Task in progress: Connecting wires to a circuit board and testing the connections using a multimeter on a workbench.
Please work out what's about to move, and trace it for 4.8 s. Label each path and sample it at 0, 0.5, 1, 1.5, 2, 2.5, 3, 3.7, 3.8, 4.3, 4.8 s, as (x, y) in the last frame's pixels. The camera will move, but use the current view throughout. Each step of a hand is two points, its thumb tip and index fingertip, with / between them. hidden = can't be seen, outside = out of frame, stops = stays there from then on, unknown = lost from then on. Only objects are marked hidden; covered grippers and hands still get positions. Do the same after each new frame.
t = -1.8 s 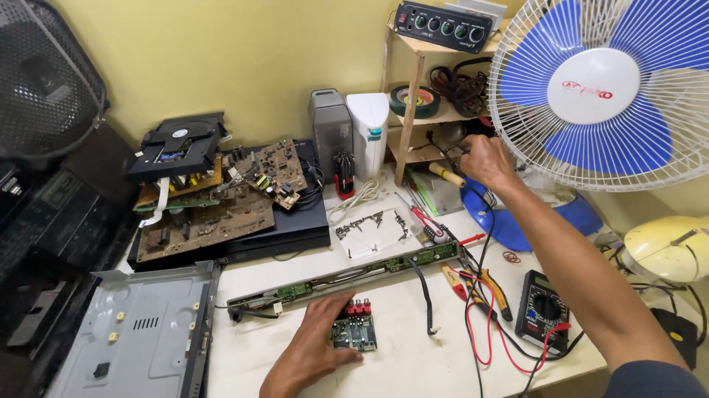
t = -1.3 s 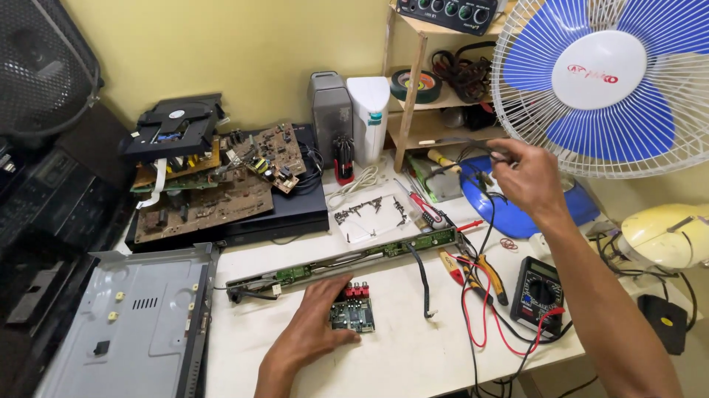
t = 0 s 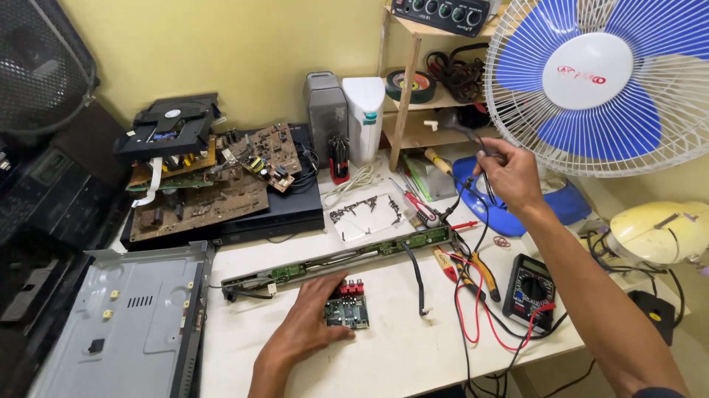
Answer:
flat black cable with white connectors: (479, 142) (479, 145) (494, 139) (435, 205) (424, 228) stops
thin dark wire harness: hidden hidden hidden hidden hidden (465, 206) (462, 145) (423, 110) (422, 111) (428, 116) (421, 117)
right hand: (478, 156)/(476, 141) (478, 162)/(478, 146) (511, 164)/(503, 137) (446, 216)/(437, 198) (427, 241)/(439, 194) (476, 201)/(462, 193) (479, 142)/(467, 134) (440, 124)/(429, 115) (445, 129)/(434, 117) (436, 132)/(432, 128) (430, 125)/(435, 130)

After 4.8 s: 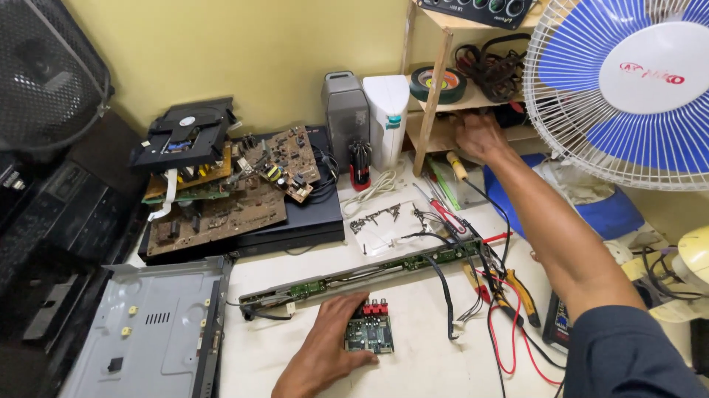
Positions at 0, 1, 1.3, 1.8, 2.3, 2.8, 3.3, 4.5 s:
flat black cable with white connectors: (445, 241) (445, 241) (445, 241) (445, 241) (445, 241) (471, 231) (439, 243) (409, 322)
short black front-panel cable: (446, 295) (450, 300) (456, 304) (434, 311) (443, 327) stops
left hand: (378, 363)/(366, 293) (381, 365)/(369, 295) (381, 364)/(367, 294) (381, 364)/(368, 294) (382, 365)/(368, 294) (381, 366)/(368, 295) (383, 364)/(367, 288) (346, 305)/(348, 290)
right hand: (460, 126)/(465, 130) (458, 344)/(455, 336) (475, 311)/(467, 299) (424, 353)/(420, 344) (470, 271)/(477, 266) (480, 228)/(476, 221) (451, 258)/(446, 247) (421, 325)/(403, 313)

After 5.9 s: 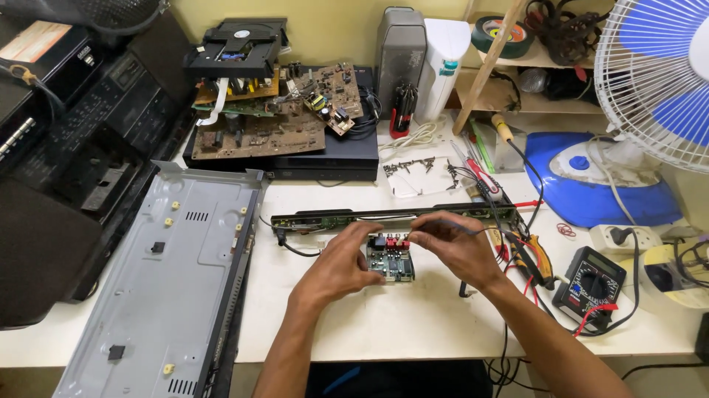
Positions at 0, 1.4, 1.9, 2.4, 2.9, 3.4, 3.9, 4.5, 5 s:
small green circuit board with red jacks: (390, 260) (405, 270) (407, 266) (407, 263) (407, 268) (411, 272) (408, 273) (402, 273) (401, 270)
flat black cable with white connectors: (471, 231) (449, 327) (423, 331) (418, 332) (422, 334) (406, 326) (410, 327) (363, 327) (358, 329)
left hand: (378, 282)/(378, 229) (402, 285)/(404, 238) (395, 273)/(406, 240) (399, 270)/(407, 245) (395, 279)/(407, 243) (390, 273)/(404, 244) (393, 271)/(404, 244) (394, 265)/(407, 244) (390, 264)/(403, 244)
right hand: (410, 237)/(409, 224) (425, 287)/(429, 276) (422, 286)/(413, 284) (412, 287)/(403, 277) (412, 268)/(408, 258) (412, 260)/(400, 260) (408, 265)/(399, 267) (401, 259)/(392, 256) (410, 255)/(403, 256)

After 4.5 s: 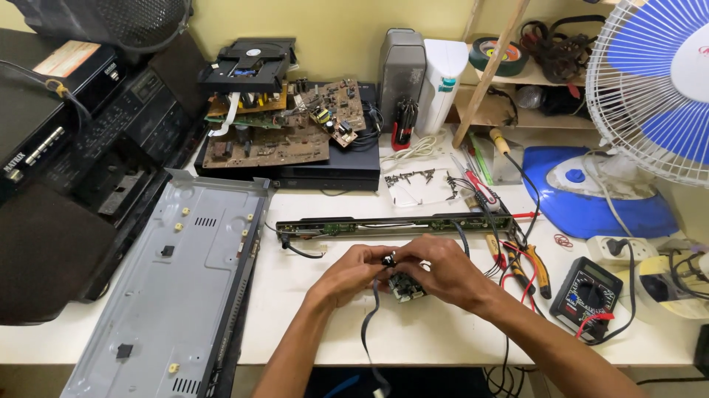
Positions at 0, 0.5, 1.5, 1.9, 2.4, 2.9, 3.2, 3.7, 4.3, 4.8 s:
small green circuit board with red jacks: (403, 281) (403, 278) (400, 276) (401, 268) (405, 256) (409, 260) (409, 260) (408, 256) (409, 253) (419, 256)
flat black cable with white connectors: (364, 332) (360, 334) (342, 328) (350, 332) (357, 328) (440, 328) (442, 326) (429, 326) (421, 324) (447, 331)
left hand: (395, 272)/(408, 252) (392, 271)/(405, 252) (385, 271)/(403, 250) (391, 269)/(404, 242) (396, 267)/(404, 239) (396, 272)/(403, 241) (397, 274)/(403, 241) (397, 273)/(404, 242) (403, 275)/(407, 239) (403, 277)/(405, 236)
right hand: (402, 266)/(394, 263) (410, 263)/(404, 263) (408, 269)/(405, 265) (403, 273)/(397, 262) (402, 271)/(401, 264) (415, 273)/(414, 261) (416, 270)/(414, 260) (410, 270)/(409, 260) (411, 269)/(409, 260) (438, 284)/(442, 280)

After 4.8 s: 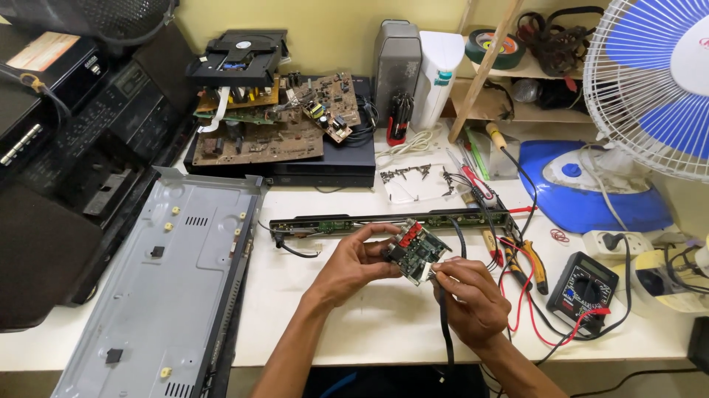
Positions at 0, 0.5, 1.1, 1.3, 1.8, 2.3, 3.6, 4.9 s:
flat black cable with white connectors: (445, 328) (441, 328) (440, 324) (476, 311) (505, 239) (509, 248) (434, 330) (399, 332)
right hand: (435, 281)/(440, 278) (433, 278)/(434, 274) (427, 272)/(429, 268) (442, 268)/(446, 262) (450, 252)/(462, 263) (447, 254)/(464, 265) (418, 275)/(418, 267) (421, 263)/(430, 249)

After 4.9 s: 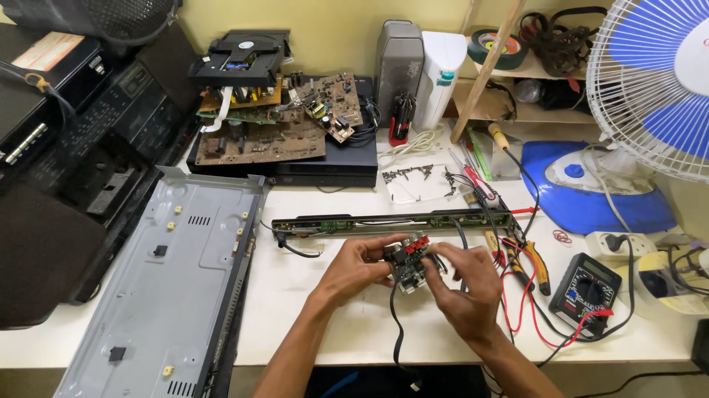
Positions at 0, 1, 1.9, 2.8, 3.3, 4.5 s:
flat black cable with white connectors: (400, 332) (380, 334) (372, 335) (382, 333) (375, 336) (345, 325)
right hand: (423, 262)/(431, 248) (415, 273)/(413, 247) (408, 274)/(405, 251) (403, 269)/(400, 241) (407, 271)/(402, 242) (403, 264)/(401, 245)

